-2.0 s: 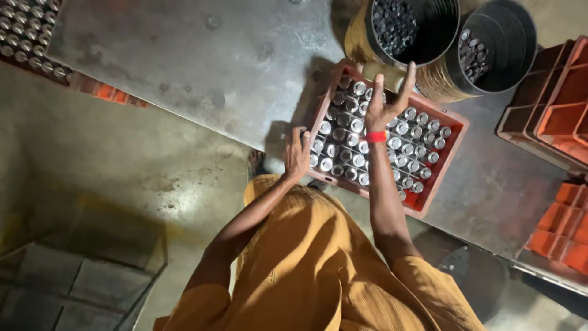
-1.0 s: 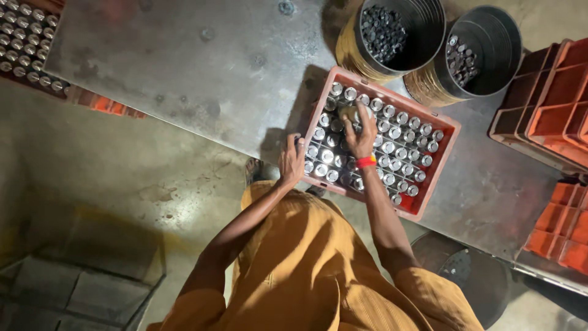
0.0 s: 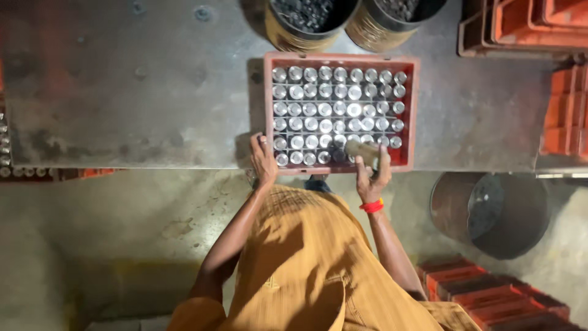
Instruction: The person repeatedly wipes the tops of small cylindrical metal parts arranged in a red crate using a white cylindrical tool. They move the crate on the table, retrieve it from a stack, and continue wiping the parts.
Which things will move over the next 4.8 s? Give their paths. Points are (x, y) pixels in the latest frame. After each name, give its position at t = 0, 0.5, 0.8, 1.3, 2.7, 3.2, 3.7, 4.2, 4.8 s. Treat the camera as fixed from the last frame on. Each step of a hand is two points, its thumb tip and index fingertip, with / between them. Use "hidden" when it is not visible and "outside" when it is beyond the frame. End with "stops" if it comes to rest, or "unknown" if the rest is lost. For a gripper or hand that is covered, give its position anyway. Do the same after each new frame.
red crate of metal cylinders: (339, 114) (328, 119) (330, 71) (333, 54) (375, 94) (360, 100) (350, 103) (346, 113) (358, 115)
white cylindrical tool: (362, 151) (382, 142) (390, 61) (397, 48) (364, 87) (394, 133) outside outside outside
left hand: (262, 137)/(259, 134) (248, 139)/(246, 135) (237, 99)/(236, 97) (236, 89)/(233, 88) (289, 122)/(284, 119) (294, 87)/(271, 86) (279, 75)/(263, 90) (275, 92)/(261, 105) (281, 94)/(266, 109)
right hand: (356, 158)/(375, 147) (380, 140)/(403, 125) (379, 63)/(397, 36) (391, 52)/(414, 33) (358, 91)/(372, 68) (395, 140)/(409, 122) outside (426, 20)/(433, 5) (417, 117)/(427, 106)

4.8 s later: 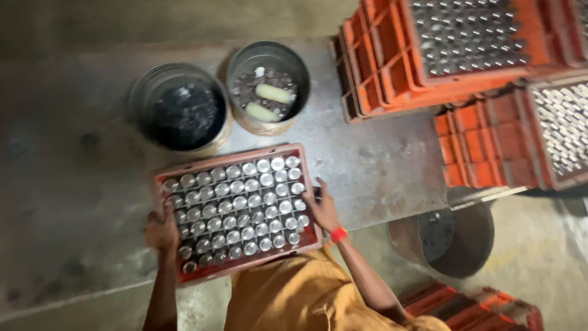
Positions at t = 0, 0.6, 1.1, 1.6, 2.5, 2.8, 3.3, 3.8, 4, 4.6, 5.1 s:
red crate of metal cylinders: (237, 213) (230, 196) (294, 192) (368, 179) (416, 162) stops
left hand: (168, 198)/(161, 212) (169, 177)/(160, 194) (225, 169)/(219, 178) (308, 177)/(301, 178) (276, 226)/(266, 226) (254, 324)/(259, 314) outside outside outside outside outside
right hand: (305, 195)/(316, 180) (282, 180)/(284, 178) (336, 186)/(330, 183) (420, 195)/(418, 192) (380, 190)/(379, 181) (318, 249)/(309, 240) (226, 319)/(216, 312) outside outside outside outside

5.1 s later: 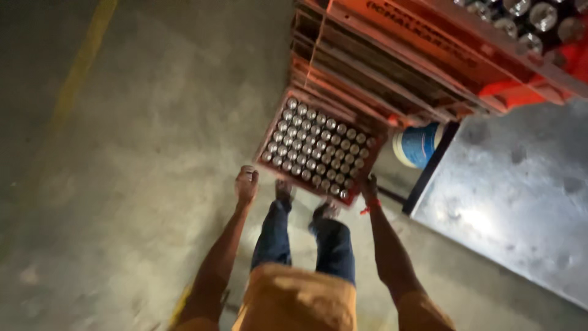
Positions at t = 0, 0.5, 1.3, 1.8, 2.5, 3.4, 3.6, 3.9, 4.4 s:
red crate of metal cylinders: (318, 149) (319, 160) (294, 214) (330, 217) outside outside stops
left hand: (264, 153)/(259, 149) (314, 113)/(302, 112) (252, 189)/(245, 190) (268, 190)/(265, 193) (535, 213)/(494, 210) (476, 211)/(468, 213) (357, 186)/(353, 192) (310, 209)/(298, 200) (258, 148)/(249, 147)
right hand: (353, 163)/(360, 163) (348, 172)/(351, 177) (354, 204)/(349, 210) (413, 235)/(409, 236) outside outside (483, 251)/(488, 234) (375, 233)/(373, 216) (330, 175)/(348, 171)

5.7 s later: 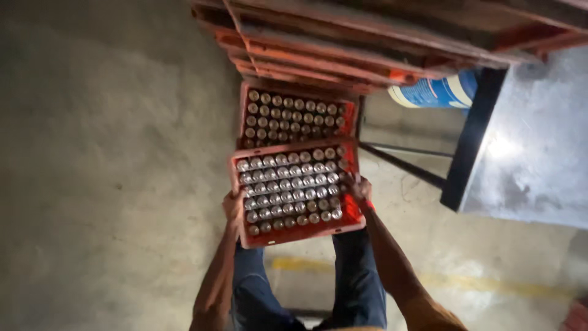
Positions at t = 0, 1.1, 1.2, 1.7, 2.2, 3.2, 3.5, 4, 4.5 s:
orange-red crate of metal cylinders: (294, 191) (457, 174) (495, 160) outside outside outside stops
left hand: (251, 167)/(247, 165) (386, 160)/(354, 163) (432, 140)/(397, 148) (528, 90)/(481, 100) outside outside outside outside outside
right hand: (338, 155)/(339, 170) outside outside outside outside outside outside outside outside

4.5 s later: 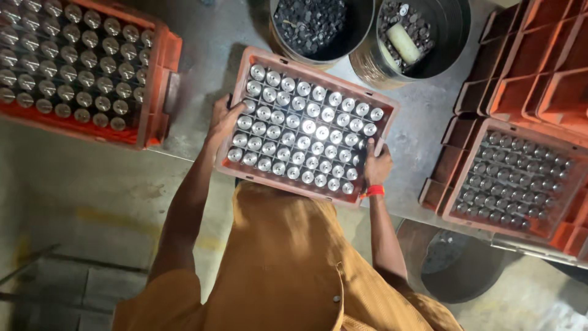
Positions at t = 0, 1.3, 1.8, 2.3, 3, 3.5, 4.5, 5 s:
white cylindrical tool: (403, 44) (403, 44) (403, 44) (403, 44) (402, 36) (433, 1) (322, 30) (322, 30)
handful of small black caps: hidden hidden (335, 11) (282, 144) (263, 142) (239, 155) (243, 153) (224, 152)
left hand: (247, 102)/(243, 96) (258, 110)/(240, 97) (257, 101)/(241, 89) (271, 125)/(285, 122) (253, 127)/(267, 125) (232, 138)/(242, 138) (245, 140)/(250, 141) (220, 135)/(229, 140)
right hand: (372, 138)/(379, 142) outside outside (284, 120)/(278, 127) (408, 34)/(416, 28) outside (263, 145)/(266, 138) (249, 156)/(250, 151)

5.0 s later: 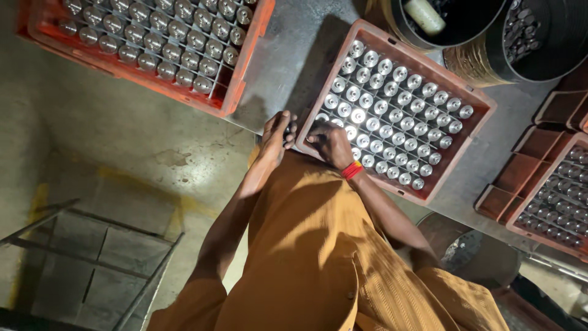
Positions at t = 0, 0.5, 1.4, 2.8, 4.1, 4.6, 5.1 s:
handful of small black caps: (287, 131) (315, 127) (319, 121) (320, 101) (300, 110) (301, 110) (301, 131)
left hand: (286, 113)/(292, 119) (321, 122)/(325, 116) (316, 104)/(311, 99) (327, 101)/(327, 94) (299, 90)/(306, 98) (311, 102)/(313, 95) (300, 116)/(303, 121)
right hand: (311, 138)/(312, 134) (324, 128)/(323, 117) (328, 116)/(330, 113) (332, 98)/(327, 94) (359, 50)/(359, 41) (356, 63)/(358, 55) (328, 144)/(330, 140)

